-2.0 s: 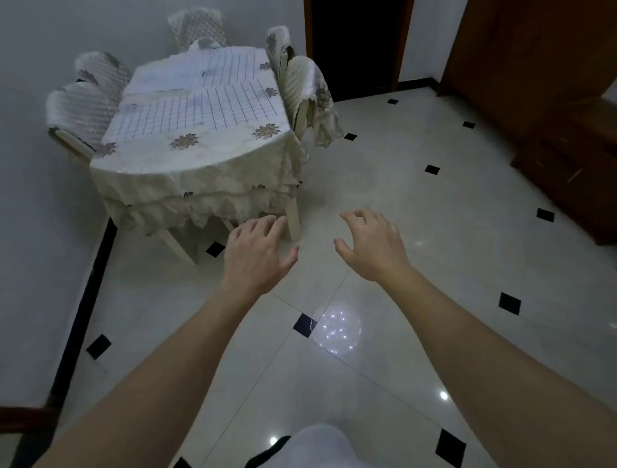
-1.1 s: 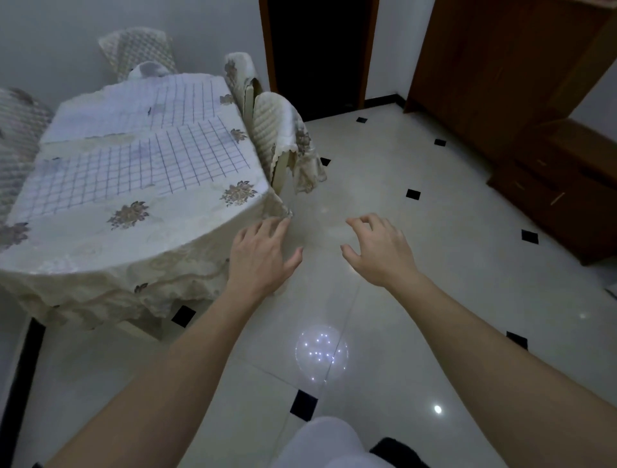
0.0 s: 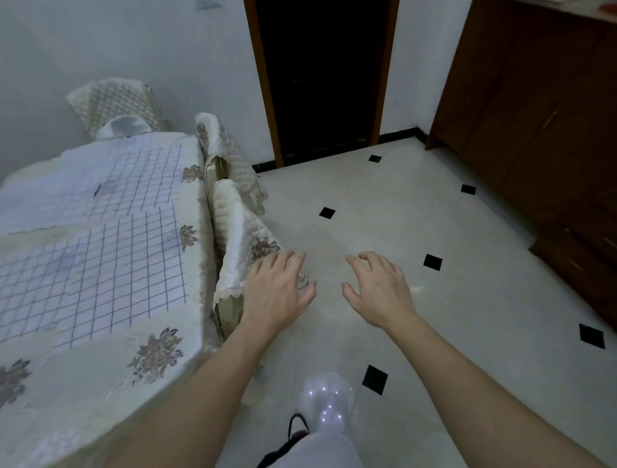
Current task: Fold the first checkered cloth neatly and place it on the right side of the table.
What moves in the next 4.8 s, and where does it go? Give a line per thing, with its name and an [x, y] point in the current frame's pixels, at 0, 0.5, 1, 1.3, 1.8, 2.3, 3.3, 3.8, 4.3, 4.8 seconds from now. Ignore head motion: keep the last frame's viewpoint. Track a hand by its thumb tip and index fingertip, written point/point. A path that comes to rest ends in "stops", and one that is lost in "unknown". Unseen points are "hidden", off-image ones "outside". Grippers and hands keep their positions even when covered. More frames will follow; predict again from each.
white checkered cloth: [125, 273] [125, 273] [125, 273] [125, 273] [125, 273] [125, 273] [130, 265] [132, 256] [159, 241] [162, 269]
left hand: [310, 281]/[298, 258] [308, 201]/[296, 189] [254, 159]/[242, 154] [199, 173]/[185, 174] [172, 226]/[151, 236] [184, 258]/[159, 267] [186, 272]/[165, 275] [170, 270]/[172, 276] [182, 257]/[195, 263] [130, 312]/[138, 316]
right hand: [346, 285]/[351, 261] [325, 194]/[328, 181] [261, 148]/[260, 139] [197, 159]/[189, 151] [159, 202]/[139, 202] [171, 219]/[156, 223] [177, 233]/[166, 239] [176, 217]/[174, 227] [188, 203]/[193, 210] [144, 236]/[142, 235]

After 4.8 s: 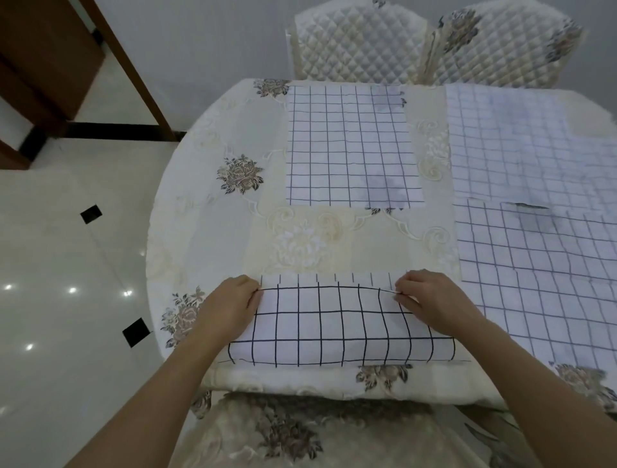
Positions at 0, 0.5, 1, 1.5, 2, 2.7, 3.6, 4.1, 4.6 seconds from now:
white checkered cloth: [337, 322] [335, 318] [338, 319] [336, 318] [339, 319] [345, 318] [372, 340] [381, 342] [352, 334]
left hand: [257, 293]/[255, 300] [257, 285]/[249, 279] [333, 340]/[320, 305] [259, 327]/[250, 295] [298, 324]/[293, 289] [319, 304]/[314, 274] [447, 322]/[467, 318] [457, 320]/[468, 315] [453, 289]/[455, 290]
right hand: [400, 300]/[402, 296] [393, 280]/[400, 274] [343, 333]/[358, 301] [376, 338]/[392, 303] [385, 319]/[404, 288] [450, 320]/[470, 295] [456, 333]/[471, 339] [476, 325]/[477, 331] [473, 310]/[472, 344]

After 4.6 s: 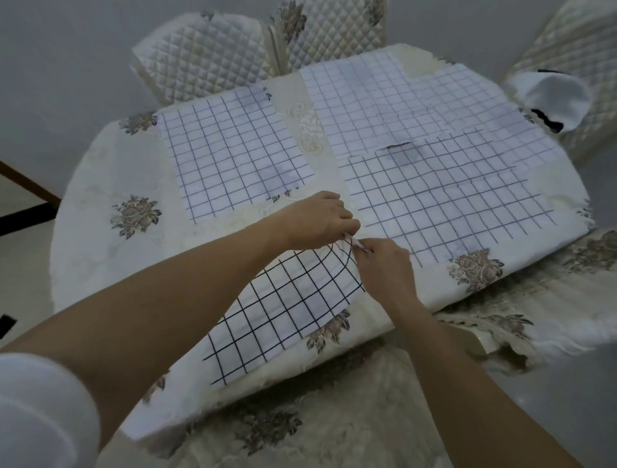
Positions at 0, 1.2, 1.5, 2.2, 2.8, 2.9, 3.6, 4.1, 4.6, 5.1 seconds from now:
white checkered cloth: [278, 309] [232, 329] [229, 331] [240, 323] [246, 321] [249, 320] [245, 321] [243, 324] [248, 338] [251, 336]
left hand: [343, 234]/[344, 234] [177, 347]/[184, 320] [206, 374]/[198, 330] [228, 370]/[223, 337] [249, 324]/[226, 295] [251, 324]/[227, 295] [242, 333]/[221, 303] [215, 332]/[195, 302] [269, 302]/[284, 299] [286, 291]/[302, 290]
right hand: [360, 244]/[366, 270] [192, 378]/[204, 344] [247, 354]/[253, 327] [265, 359]/[268, 316] [240, 311]/[256, 276] [263, 304]/[277, 267] [258, 332]/[276, 291] [285, 316]/[309, 282] [308, 326]/[320, 316] [301, 320]/[315, 312]

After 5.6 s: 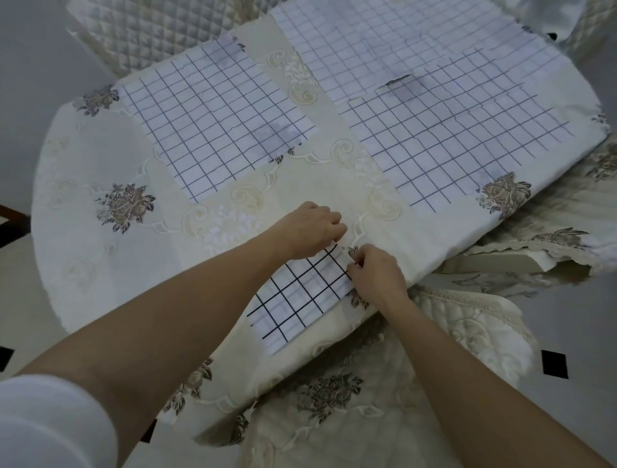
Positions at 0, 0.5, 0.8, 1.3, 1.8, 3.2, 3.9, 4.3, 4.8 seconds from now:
white checkered cloth: [297, 291] [307, 255] [307, 256] [292, 264] [275, 278] [291, 290] [285, 292] stops
left hand: [332, 242]/[336, 233] [328, 304]/[339, 293] [328, 303]/[339, 294] [319, 311]/[328, 296] [269, 343]/[267, 304] [280, 303]/[259, 272] [285, 284]/[253, 262] [277, 287]/[242, 273] [293, 298]/[261, 278]
right hand: [353, 264]/[354, 266] [368, 242]/[368, 242] [360, 241]/[362, 242] [329, 256]/[330, 259] [294, 304]/[295, 301] [305, 249]/[306, 255] [265, 290]/[261, 252] [288, 281]/[281, 243] [285, 294]/[274, 259]

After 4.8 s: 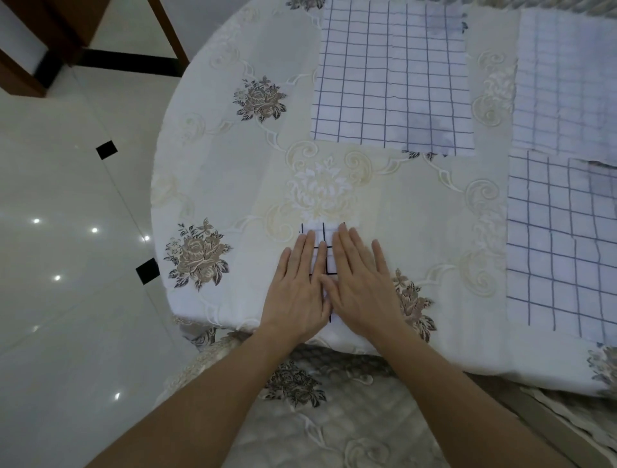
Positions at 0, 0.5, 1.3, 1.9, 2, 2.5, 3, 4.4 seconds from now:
white checkered cloth: [326, 271] [330, 271] [335, 271] [343, 254] [345, 254] [343, 291] [230, 354] outside
left hand: [329, 283]/[317, 243] [320, 284]/[301, 243] [317, 298]/[316, 269] [292, 235]/[312, 252] [293, 226]/[324, 257] [295, 247]/[313, 277] [162, 335]/[195, 362] outside
right hand: [326, 273]/[341, 237] [340, 283]/[363, 244] [348, 257]/[358, 265] [368, 242]/[357, 239] [372, 240]/[362, 235] [383, 257]/[360, 268] [273, 307]/[279, 341] outside

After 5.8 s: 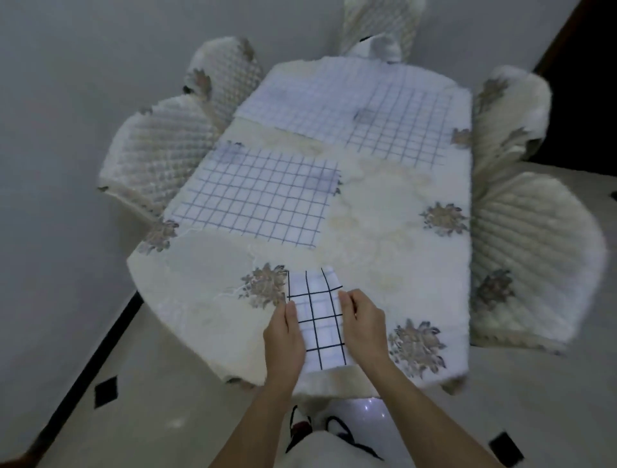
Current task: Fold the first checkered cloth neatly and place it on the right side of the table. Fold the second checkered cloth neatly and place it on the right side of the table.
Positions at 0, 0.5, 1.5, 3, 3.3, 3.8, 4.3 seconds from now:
white checkered cloth: [319, 318] [408, 314] [422, 294] [445, 353] [445, 353] hidden hidden
left hand: [289, 304]/[300, 321] [379, 300]/[379, 312] [389, 284]/[382, 290] [358, 203]/[341, 178] [261, 251]/[237, 230] [41, 450]/[3, 444] outside
right hand: [343, 293]/[344, 316] [432, 311]/[426, 330] [438, 297]/[438, 307] [389, 207]/[400, 187] [285, 239]/[290, 213] [79, 396]/[84, 354] outside

